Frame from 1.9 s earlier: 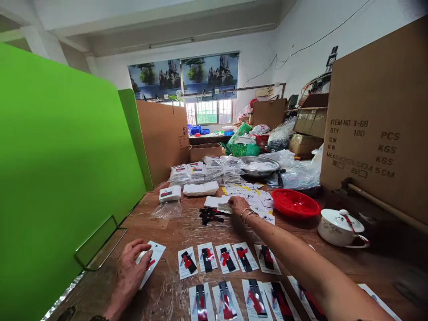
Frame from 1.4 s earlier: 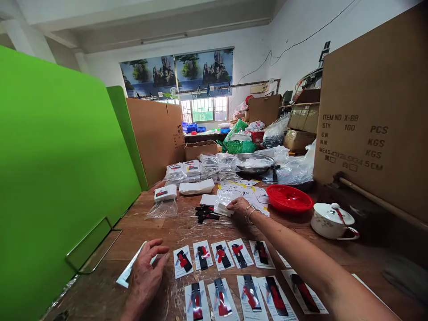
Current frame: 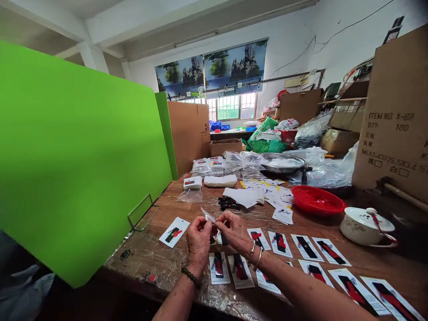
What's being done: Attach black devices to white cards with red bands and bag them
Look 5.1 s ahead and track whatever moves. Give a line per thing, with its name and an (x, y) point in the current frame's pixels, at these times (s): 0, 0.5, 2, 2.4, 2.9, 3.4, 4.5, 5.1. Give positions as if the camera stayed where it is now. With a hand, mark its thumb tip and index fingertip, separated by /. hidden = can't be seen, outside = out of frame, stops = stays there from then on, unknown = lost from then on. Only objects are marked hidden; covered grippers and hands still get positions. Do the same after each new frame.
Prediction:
white-backed clear plastic bag: (209, 217) (209, 226) (182, 288) (185, 258) (195, 239) (195, 242) (173, 251) (170, 255)
white card with black device and red band: (208, 235) (208, 235) (208, 235) (208, 235) (208, 235) (208, 235) (203, 268) (195, 272)
left hand: (214, 220)/(211, 223) (213, 224)/(209, 226) (195, 275)/(193, 270) (196, 249)/(194, 248) (203, 231)/(203, 233) (203, 232)/(203, 234) (174, 235)/(178, 235) (172, 240)/(176, 236)
right hand: (216, 223)/(217, 227) (217, 225)/(216, 231) (201, 297)/(195, 277) (220, 232)/(216, 230) (215, 229)/(215, 230) (211, 229)/(211, 230) (204, 263)/(209, 262) (199, 270)/(203, 265)

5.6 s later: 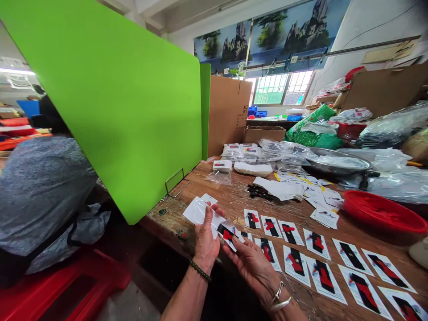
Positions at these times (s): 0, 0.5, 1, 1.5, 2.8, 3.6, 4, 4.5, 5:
white-backed clear plastic bag: (203, 217) (206, 216) (211, 216) (215, 221) (232, 228) (219, 211) (208, 199) (210, 194) (213, 196)
white card with black device and red band: (227, 235) (226, 239) (228, 239) (229, 231) (230, 227) (219, 212) (208, 199) (209, 195) (213, 196)
white-backed clear plastic bag: hidden hidden hidden hidden hidden hidden hidden (276, 184) (242, 201)
left hand: (211, 205)/(211, 204) (213, 206)/(213, 203) (219, 210)/(218, 204) (226, 214)/(226, 208) (221, 216)/(224, 214) (219, 211)/(213, 211) (208, 199)/(200, 196) (210, 199)/(209, 194) (246, 208)/(241, 203)
right hand: (230, 237)/(231, 234) (229, 242)/(229, 236) (232, 237)/(231, 236) (233, 230)/(236, 232) (239, 225)/(237, 226) (225, 202)/(226, 206) (264, 193)/(257, 187) (286, 189)/(281, 189) (267, 215)/(258, 210)

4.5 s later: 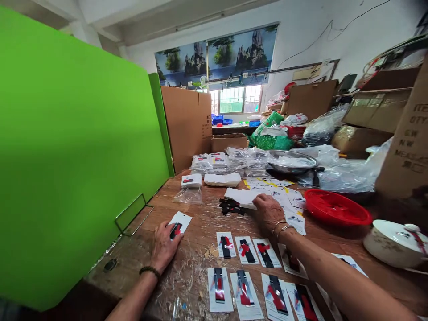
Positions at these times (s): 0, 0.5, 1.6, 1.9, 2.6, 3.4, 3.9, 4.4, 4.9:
white-backed clear plastic bag: (248, 200) (206, 248) outside outside outside outside (200, 304) (203, 301) (203, 300)
left hand: (179, 233)/(178, 225) (209, 263)/(207, 249) outside outside outside (200, 311)/(201, 308) (215, 291)/(215, 290) (217, 290)/(219, 292) (222, 292)/(220, 290)
right hand: (258, 204)/(253, 204) (238, 265)/(226, 262) outside outside outside (239, 273)/(232, 271) (232, 271)/(227, 269) (231, 271)/(229, 269) (228, 268)/(224, 266)

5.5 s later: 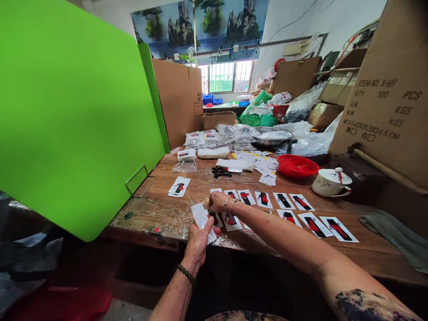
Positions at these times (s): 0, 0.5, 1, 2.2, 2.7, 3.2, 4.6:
white-backed clear plastic bag: (203, 221) (203, 222) (179, 227) (173, 223) (171, 224) (175, 223) (197, 221)
white card with black device and red band: (216, 219) (214, 216) (213, 212) (195, 227) (187, 228) (182, 225) (195, 222)
left hand: (216, 216)/(213, 216) (217, 218)/(213, 216) (191, 216)/(191, 217) (183, 212)/(183, 209) (177, 212)/(183, 211) (181, 214)/(189, 211) (191, 221)/(190, 218)
right hand: (213, 212)/(212, 212) (212, 216)/(211, 213) (207, 213)/(207, 209) (192, 225)/(197, 227) (187, 226)/(196, 230) (187, 226)/(198, 227) (201, 202)/(207, 214)

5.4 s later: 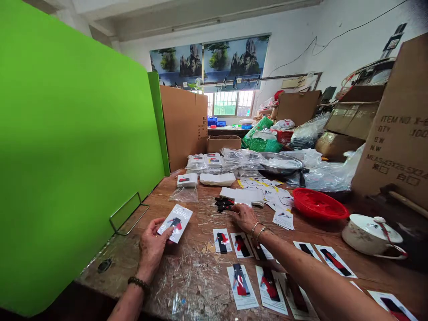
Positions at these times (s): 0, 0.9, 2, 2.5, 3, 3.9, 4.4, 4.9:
white-backed clear plastic bag: hidden (202, 242) (188, 291) (189, 287) (173, 316) (209, 248) stops
left hand: (176, 226)/(166, 221) (208, 254)/(202, 243) outside outside (184, 292)/(188, 288) (217, 237)/(218, 239) (220, 237)/(220, 240) (222, 238)/(222, 241)
right hand: (235, 214)/(231, 212) (209, 238)/(211, 246) (186, 316)/outside (198, 296)/(192, 287) (193, 316)/(187, 303) (231, 233)/(230, 235) (230, 232)/(228, 234) (228, 233)/(226, 234)

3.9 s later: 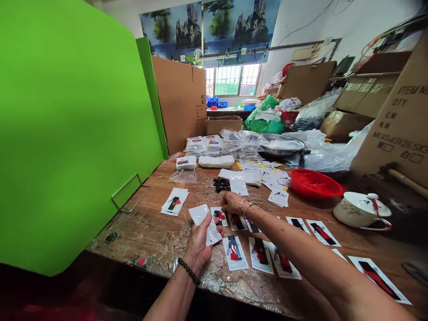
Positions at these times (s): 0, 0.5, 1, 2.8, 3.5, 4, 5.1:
white-backed clear plastic bag: (205, 223) (206, 222) (206, 222) (196, 225) (193, 226) (173, 233) (174, 236)
white card with black device and red band: (219, 217) (219, 217) (219, 217) (213, 208) (212, 223) (208, 244) (209, 248)
left hand: (212, 213)/(213, 215) (215, 213)/(215, 216) (217, 214)/(216, 217) (211, 221)/(208, 222) (211, 232)/(205, 224) (177, 217)/(180, 218) (179, 224)/(183, 218)
right hand: (226, 210)/(225, 212) (225, 210)/(223, 212) (223, 210)/(221, 211) (207, 203)/(211, 205) (208, 226)/(210, 221) (205, 249)/(211, 250) (206, 253)/(212, 251)

